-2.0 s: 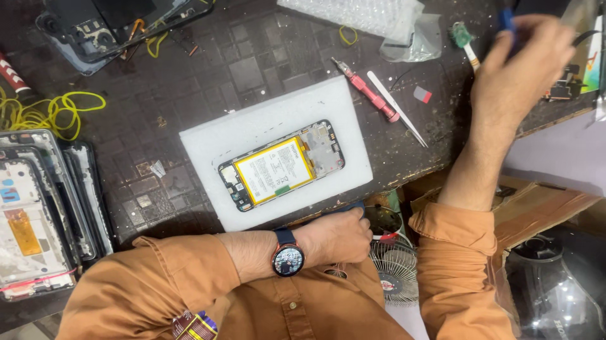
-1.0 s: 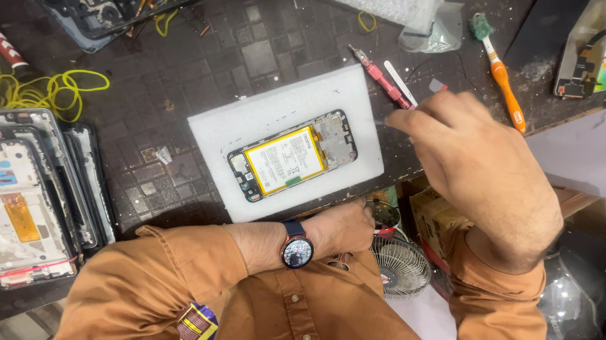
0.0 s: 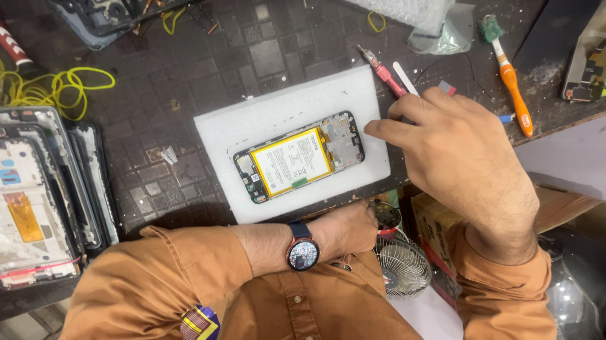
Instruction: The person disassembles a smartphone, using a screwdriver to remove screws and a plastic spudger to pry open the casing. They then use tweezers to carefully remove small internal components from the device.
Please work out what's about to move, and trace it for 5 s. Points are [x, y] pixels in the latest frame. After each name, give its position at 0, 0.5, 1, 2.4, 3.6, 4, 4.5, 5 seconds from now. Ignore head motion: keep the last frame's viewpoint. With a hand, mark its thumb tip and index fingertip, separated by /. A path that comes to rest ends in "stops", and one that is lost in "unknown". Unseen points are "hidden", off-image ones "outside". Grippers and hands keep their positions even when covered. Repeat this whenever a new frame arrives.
blue utility knife: [450, 120] [448, 109] [440, 99] [417, 161] [414, 171] [400, 187] [394, 192] [391, 193]
left hand: [349, 243]/[348, 231] [345, 253]/[347, 233] [384, 244]/[375, 238] [334, 143]/[329, 112] [332, 141]/[328, 109] [333, 140]/[327, 113] [335, 139]/[330, 111] [344, 138]/[345, 108]
right hand: [409, 138]/[374, 127] [409, 132]/[370, 124] [392, 130]/[379, 130] [398, 164]/[374, 132] [385, 164]/[368, 133] [372, 170]/[365, 139] [367, 175]/[363, 141] [367, 184]/[364, 140]

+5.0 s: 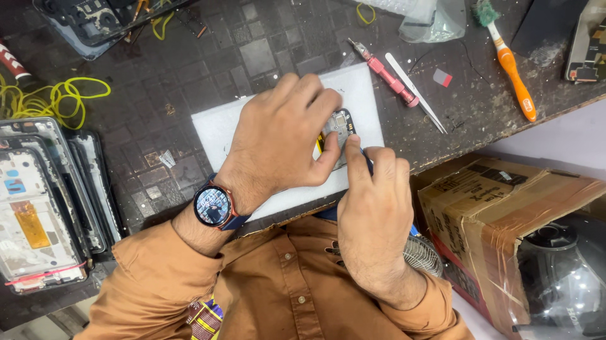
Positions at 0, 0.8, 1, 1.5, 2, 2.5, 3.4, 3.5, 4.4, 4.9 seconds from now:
blue utility knife: [384, 187] [379, 186] [373, 188] [388, 177] [383, 174] [382, 173] hidden hidden [374, 185] [381, 186]
left hand: [334, 135]/[333, 105] [338, 147]/[339, 137] [335, 148]/[334, 140] [336, 138]/[336, 132] [334, 140]/[334, 133] [335, 139]/[334, 132] [335, 139]/[334, 132] [335, 139]/[334, 132] [332, 140]/[333, 131] [338, 145]/[341, 128]
right hand: [360, 179]/[354, 136] [357, 189]/[346, 141] [352, 191]/[340, 145] [373, 166]/[365, 135] [369, 163]/[359, 133] [369, 162]/[359, 131] [367, 163]/[356, 134] [367, 163]/[355, 134] [350, 175]/[341, 141] [365, 169]/[368, 139]

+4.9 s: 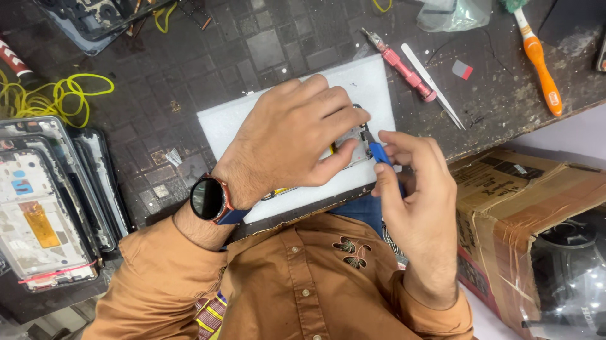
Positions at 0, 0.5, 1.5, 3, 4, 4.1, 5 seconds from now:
opened smartphone with yellow-edged battery: [308, 150] [310, 149] [308, 137] stops
blue utility knife: [397, 184] [413, 198] [470, 138] [468, 112] [438, 36] [454, 48] [472, 82]
left hand: [352, 142]/[356, 124] [356, 152]/[358, 146] [350, 92]/[348, 77] [350, 102]/[351, 95] stops
right hand: [380, 166]/[383, 134] [403, 212]/[402, 173] [392, 116]/[417, 107] [383, 115]/[397, 106] [374, 102]/[380, 90] [374, 105]/[384, 90] [389, 113]/[400, 97]

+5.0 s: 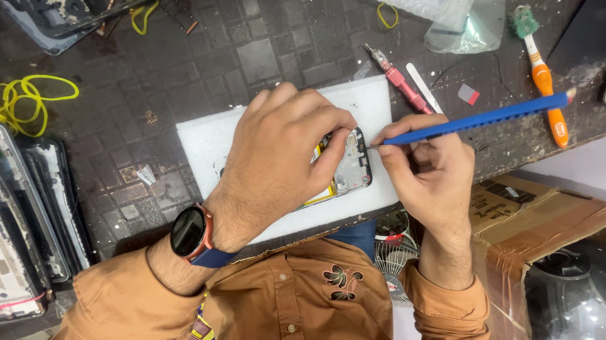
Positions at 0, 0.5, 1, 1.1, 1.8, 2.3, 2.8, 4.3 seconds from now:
blue utility knife: [472, 122] [471, 120] [427, 215] [424, 221] [451, 203] [402, 223] [451, 175] [466, 159]
right hand: [385, 146]/[397, 130] [375, 146]/[385, 134] [365, 168]/[374, 163] [366, 174]/[374, 168] [380, 161]/[391, 159] [363, 160]/[372, 157] [369, 154]/[374, 146] [376, 150]/[387, 145]

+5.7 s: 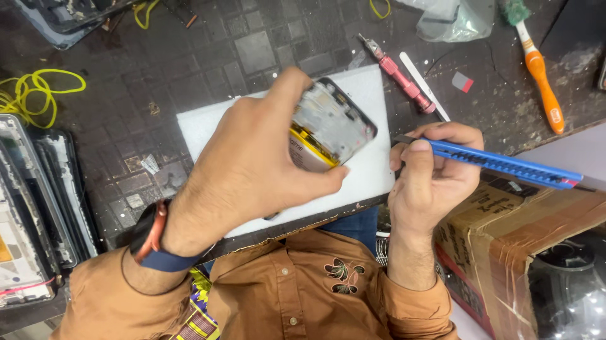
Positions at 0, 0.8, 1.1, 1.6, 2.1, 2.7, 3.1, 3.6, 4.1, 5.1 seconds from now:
opened smartphone with yellow-edged battery: [305, 146] [337, 166] [337, 170] [340, 172] [333, 177] [325, 208] [325, 213] [318, 206] [313, 211] [319, 207]
blue utility knife: [492, 162] [479, 181] [458, 185] [454, 172] [438, 175] [443, 176] [440, 178] [416, 157] [412, 157] [417, 152]
left hand: [339, 173]/[311, 99] [368, 174]/[382, 142] [356, 179]/[382, 146] [364, 185]/[383, 153] [327, 91]/[387, 145] [373, 148]/[388, 153] [375, 158]/[375, 163] [363, 150]/[366, 152] [356, 151]/[359, 151] [363, 146]/[366, 150]
right hand: [420, 138]/[436, 138] [424, 149]/[439, 148] [429, 164]/[432, 151] [424, 152]/[442, 142] [420, 163]/[438, 138] [412, 177]/[417, 151] [403, 171]/[409, 147] [437, 161]/[431, 141] [448, 156]/[471, 146] [453, 147]/[478, 154]

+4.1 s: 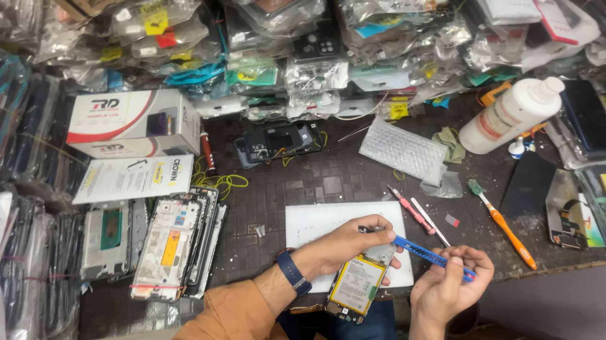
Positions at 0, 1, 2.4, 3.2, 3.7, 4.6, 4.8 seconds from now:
opened smartphone with yellow-edged battery: [363, 275] [367, 271] [374, 258] [373, 264] stops
blue utility knife: [432, 258] [435, 254] hidden [445, 249] [445, 248] [438, 270] [434, 273]
left hand: [392, 234]/[394, 240] [396, 232]/[398, 239] [379, 200]/[398, 230] [382, 210]/[402, 237] [382, 211]/[402, 240] [374, 209]/[396, 235] [375, 212]/[396, 237]
right hand: [456, 259]/[471, 254] [458, 252]/[476, 259] [408, 245]/[412, 234] [398, 243]/[399, 231] [396, 242]/[398, 231] [391, 249]/[387, 237] [390, 250]/[388, 238]

